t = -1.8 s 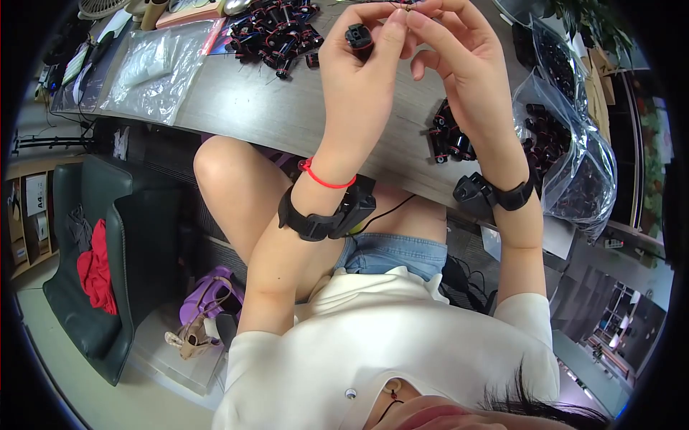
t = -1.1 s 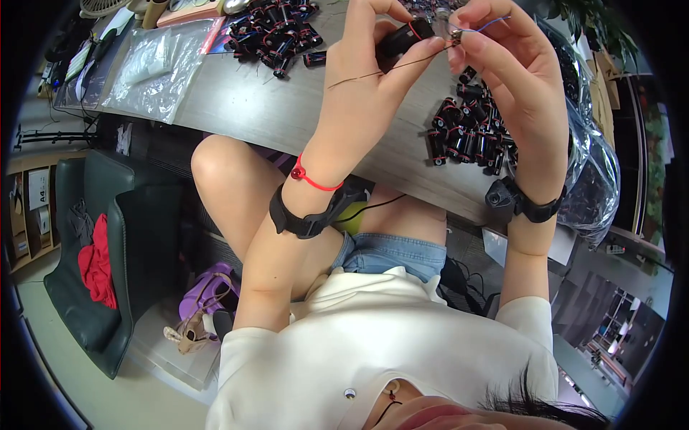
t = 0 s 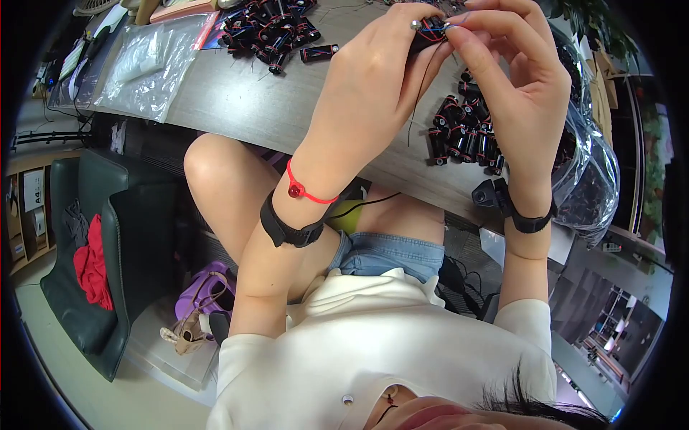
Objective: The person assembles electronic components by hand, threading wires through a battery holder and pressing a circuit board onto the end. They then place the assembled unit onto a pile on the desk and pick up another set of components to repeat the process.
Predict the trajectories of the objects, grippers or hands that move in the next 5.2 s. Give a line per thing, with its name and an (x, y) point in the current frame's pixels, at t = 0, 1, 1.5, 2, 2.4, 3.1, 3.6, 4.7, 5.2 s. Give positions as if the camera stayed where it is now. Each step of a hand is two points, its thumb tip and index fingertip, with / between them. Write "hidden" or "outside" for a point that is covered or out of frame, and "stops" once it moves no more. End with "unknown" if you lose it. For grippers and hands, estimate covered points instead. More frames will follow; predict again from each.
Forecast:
black cylindrical battery holder: (423, 34) (418, 39) (419, 41) (418, 42) (418, 43) (418, 38) (413, 40) (418, 55) (400, 60)
small circuit board with thin wires: (436, 30) (429, 29) (433, 28) (429, 34) (430, 32) (422, 33) (418, 29) (433, 46) (413, 42)
left hand: (443, 46)/(437, 8) (431, 46)/(426, 17) (432, 44)/(429, 16) (432, 48)/(424, 20) (433, 52)/(427, 28) (443, 41)/(432, 1) (428, 52)/(413, 15) (439, 60)/(442, 58) (419, 61)/(421, 56)
right hand: (451, 36)/(454, 29) (447, 39)/(457, 35) (446, 41)/(456, 33) (479, 60)/(492, 49) (441, 38)/(449, 31) (435, 41)/(445, 37) (432, 39)/(444, 37) (454, 59)/(451, 49) (443, 53)/(440, 40)

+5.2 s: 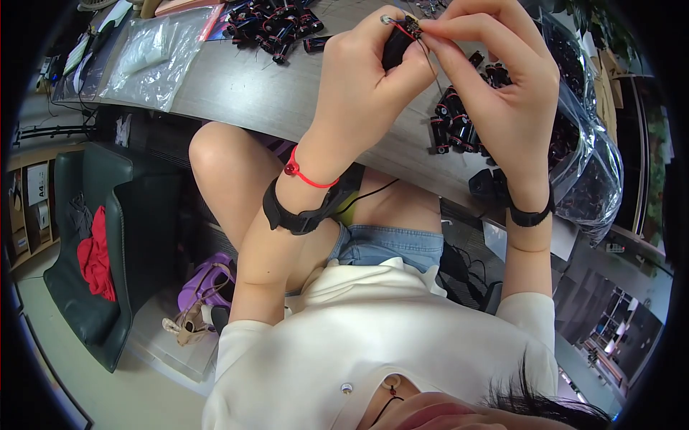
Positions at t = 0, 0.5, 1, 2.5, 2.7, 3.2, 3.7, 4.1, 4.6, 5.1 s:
black cylindrical battery holder: (398, 44) (413, 41) (420, 33) (398, 4) (424, 10) (392, 9) (392, 13) (391, 16) (382, 15) (398, 10)
small circuit board with thin wires: (410, 26) (428, 30) (428, 29) outside (428, 6) (422, 2) (422, 5) (421, 8) (412, 8) (429, 7)
left hand: (417, 45)/(419, 41) (409, 42)/(411, 33) (425, 52)/(416, 34) (385, 7)/(411, 6) (408, 13)/(422, 12) (405, 12)/outside (399, 20)/outside (404, 17)/outside (416, 11)/outside (404, 21)/(406, 3)
right hand: (439, 35)/(436, 23) (442, 45)/(446, 29) (441, 43)/(450, 34) (441, 1)/outside (442, 4)/outside (443, 18)/(440, 4) (442, 22)/(439, 6) (432, 24)/(431, 11) (428, 29)/(426, 11) (437, 21)/outside

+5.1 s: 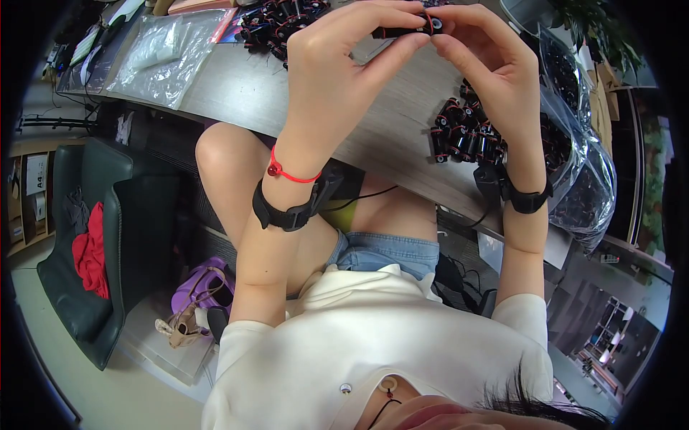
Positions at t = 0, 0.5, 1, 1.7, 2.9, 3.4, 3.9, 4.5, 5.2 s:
black cylindrical battery holder: (408, 26) (413, 24) (413, 25) (402, 12) (458, 54) (415, 17) (422, 27) (429, 35) (429, 40)
small circuit board with thin wires: (436, 25) (438, 26) (440, 23) (421, 4) (476, 45) (430, 14) (442, 24) (449, 34) (449, 39)
left hand: (413, 36)/(415, 20) (417, 20)/(419, 12) (404, 22)/(405, 10) (398, 21)/(400, 11) (435, 45)/(448, 48) (415, 33)/(415, 18) (425, 35)/(427, 30) (417, 50)/(424, 33) (419, 47)/(424, 34)
right hand: (442, 38)/(442, 3) (466, 65)/(475, 38) (437, 37)/(437, 16) (451, 28)/(450, 2) (489, 42)/(497, 25) (504, 22)/(501, 3) (478, 41)/(462, 25) (481, 47)/(469, 34) (482, 47)/(467, 35)

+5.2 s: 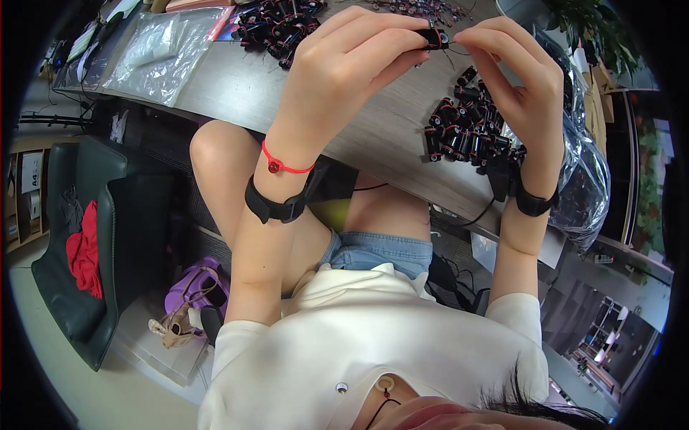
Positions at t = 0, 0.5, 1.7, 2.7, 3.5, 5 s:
black cylindrical battery holder: (424, 40) (423, 42) (429, 50) (406, 30) (422, 29) (419, 34)
small circuit board with thin wires: (444, 39) (442, 40) (451, 51) (426, 30) (446, 28) (445, 29)
left hand: (414, 47)/(419, 33) (415, 42)/(422, 41) (420, 61)/(424, 46) (393, 26)/(389, 16) (363, 7)/outside (414, 50)/(417, 29)
right hand: (476, 47)/(462, 35) (476, 51)/(461, 38) (456, 67)/(442, 38) (446, 55)/(450, 32) (436, 37)/(431, 22) (456, 45)/(453, 27)

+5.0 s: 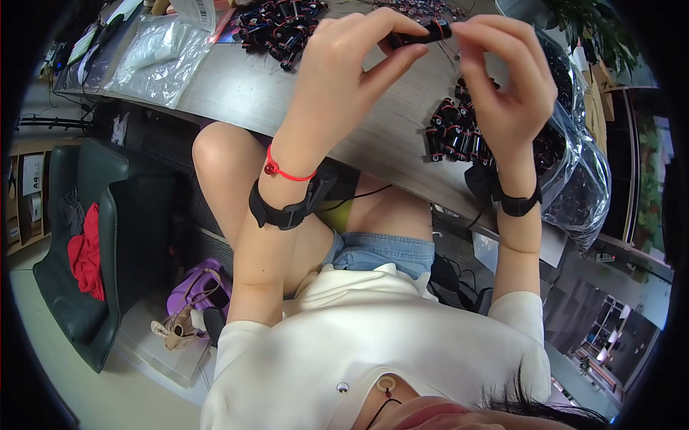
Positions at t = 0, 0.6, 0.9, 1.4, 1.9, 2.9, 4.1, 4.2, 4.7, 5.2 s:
black cylindrical battery holder: (420, 35) (415, 32) (421, 36) (419, 38) (415, 36) (392, 44) (405, 36) (404, 39) (402, 43) (410, 59)
small circuit board with thin wires: (446, 30) (439, 30) (442, 33) (444, 35) (445, 38) (412, 48) (438, 42) (438, 43) (439, 49) (445, 68)
left hand: (415, 52)/(417, 30) (407, 40)/(411, 32) (408, 40)/(413, 36) (409, 42)/(409, 38) (410, 46)/(404, 39) (379, 17)/(377, 9) (419, 52)/(410, 23) (416, 59)/(407, 27) (416, 68)/(412, 30) (422, 80)/(424, 45)
right hand: (456, 47)/(453, 28) (472, 51)/(460, 27) (470, 55)/(457, 32) (450, 46)/(440, 14) (448, 47)/(436, 24) (427, 56)/(416, 39) (455, 49)/(449, 36) (453, 49)/(448, 38) (459, 55)/(455, 43) (453, 70)/(458, 56)

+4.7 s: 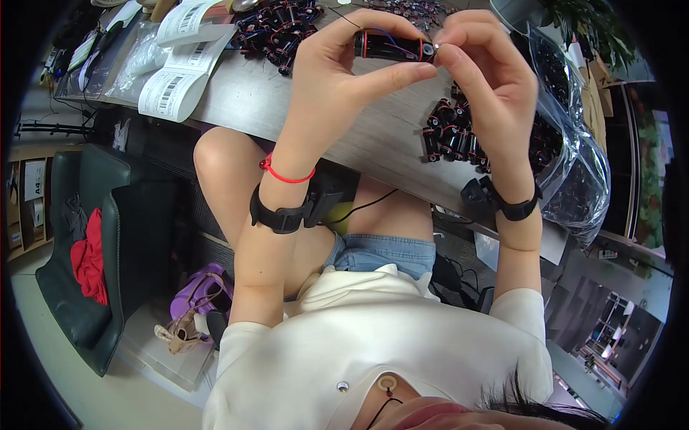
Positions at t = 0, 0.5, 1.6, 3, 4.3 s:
black cylindrical battery holder: (394, 46) (403, 62) (402, 66) (410, 92) (409, 89)
small circuit board with thin wires: (430, 51) (436, 69) (428, 64) (434, 71) (434, 71)
left hand: (408, 70)/(403, 33) (414, 82)/(416, 47) (407, 72)/(415, 50) (427, 84)/(432, 62) (421, 79)/(425, 62)
right hand: (450, 56)/(445, 44) (443, 70)/(447, 56) (437, 69)/(439, 65) (436, 78)/(417, 75) (433, 78)/(427, 79)

